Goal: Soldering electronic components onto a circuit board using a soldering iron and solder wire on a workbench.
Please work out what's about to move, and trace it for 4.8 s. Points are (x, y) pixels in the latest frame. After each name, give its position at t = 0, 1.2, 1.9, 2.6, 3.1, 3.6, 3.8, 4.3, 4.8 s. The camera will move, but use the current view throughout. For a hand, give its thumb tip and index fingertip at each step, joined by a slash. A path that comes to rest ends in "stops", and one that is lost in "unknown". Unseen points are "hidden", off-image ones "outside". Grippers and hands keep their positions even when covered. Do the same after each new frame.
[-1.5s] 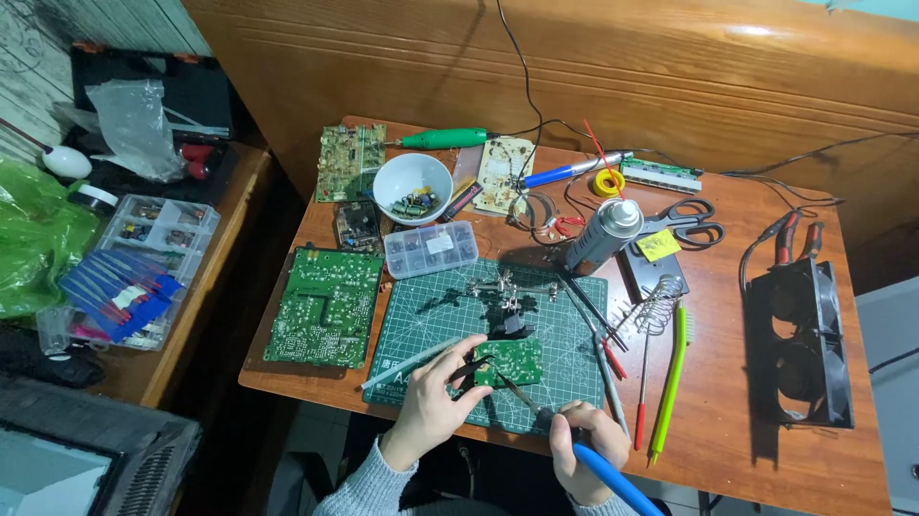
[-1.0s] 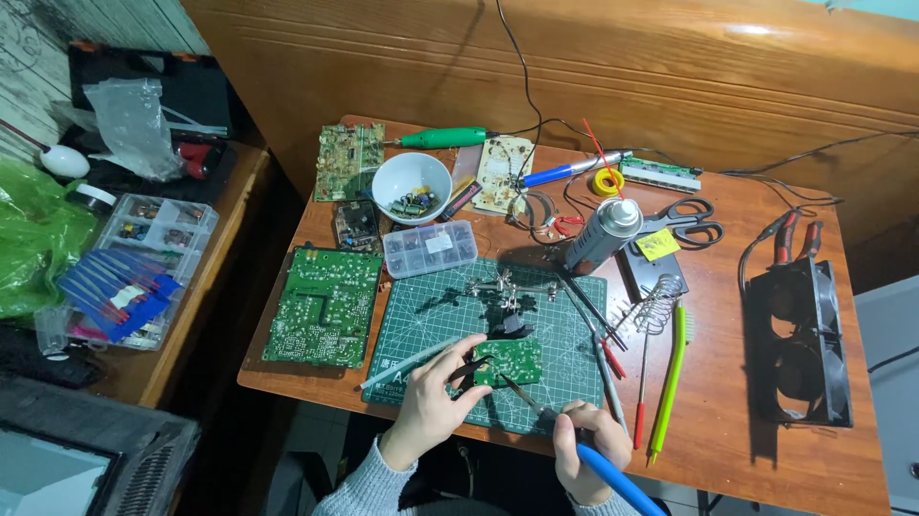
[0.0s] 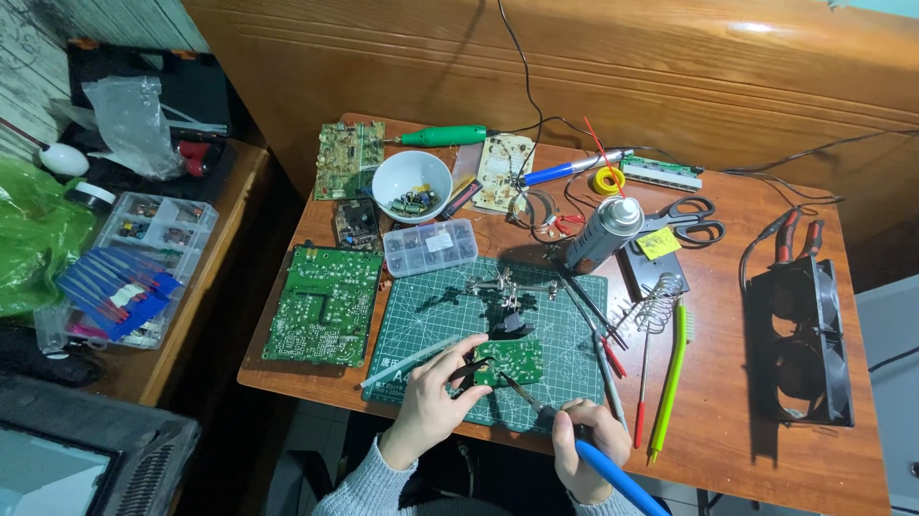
blue-handled soldering iron: (589, 453) (583, 455) (590, 461) (603, 447) (603, 447) (609, 451) stops
right hand: (559, 410)/(562, 424) (555, 415)/(560, 427) (566, 418)/(569, 434) (580, 402)/(581, 421) (581, 405)/(581, 422) (586, 408)/(586, 425) (584, 406)/(584, 423) (585, 410)/(586, 430) (589, 409)/(590, 430)

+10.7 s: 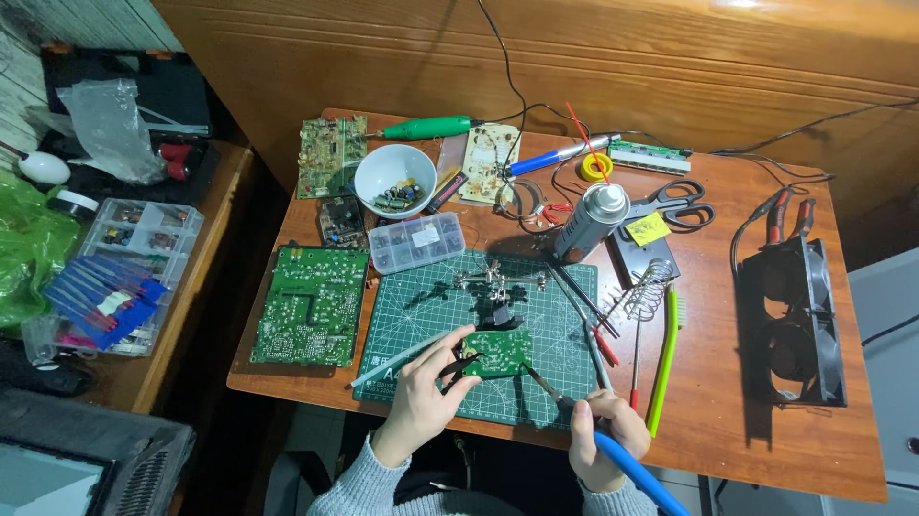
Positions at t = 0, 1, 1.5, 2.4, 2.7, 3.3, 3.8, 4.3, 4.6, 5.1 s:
left hand: (478, 380)/(470, 331) (478, 380)/(470, 327) (475, 380)/(467, 360) (477, 379)/(450, 384) stops

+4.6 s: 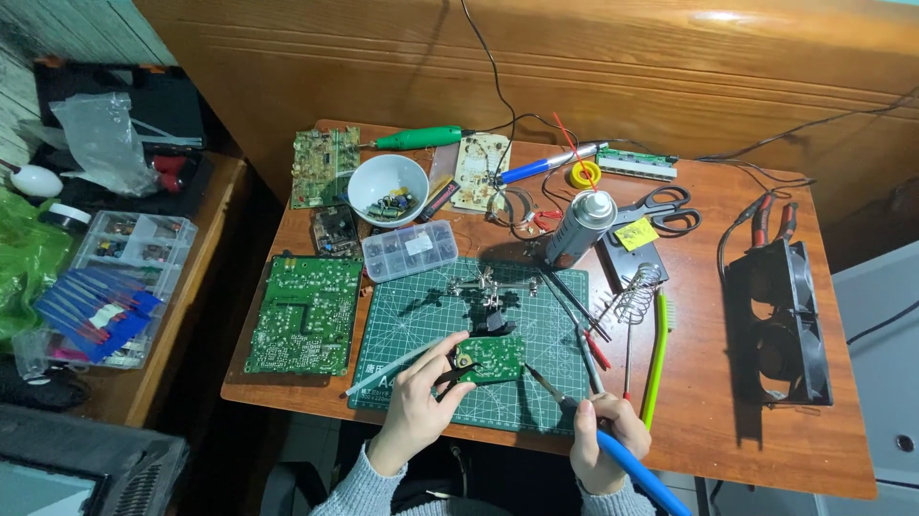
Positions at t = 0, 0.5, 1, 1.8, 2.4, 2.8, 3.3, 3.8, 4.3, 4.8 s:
right hand: (585, 398)/(584, 417) (586, 399)/(585, 419) (587, 399)/(585, 419) (587, 397)/(585, 416) (590, 397)/(587, 414) (578, 394)/(578, 408) (566, 398)/(570, 413) stops

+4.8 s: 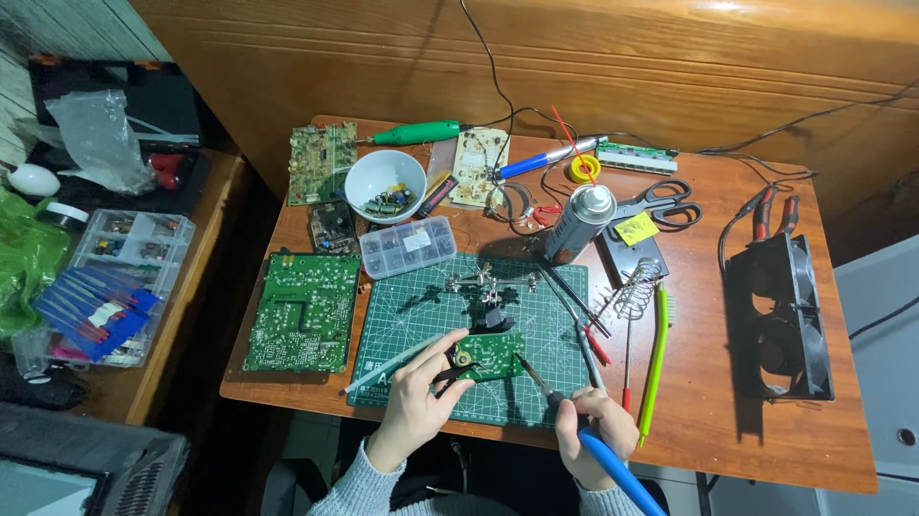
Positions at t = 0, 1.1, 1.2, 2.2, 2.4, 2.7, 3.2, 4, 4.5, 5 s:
right hand: (564, 398)/(568, 414) (575, 392)/(579, 409) (574, 390)/(577, 408) (585, 390)/(584, 407) (582, 389)/(583, 406) (580, 390)/(581, 407) (584, 390)/(584, 407) (584, 391)/(584, 408) (580, 392)/(581, 407) (573, 394)/(577, 413)

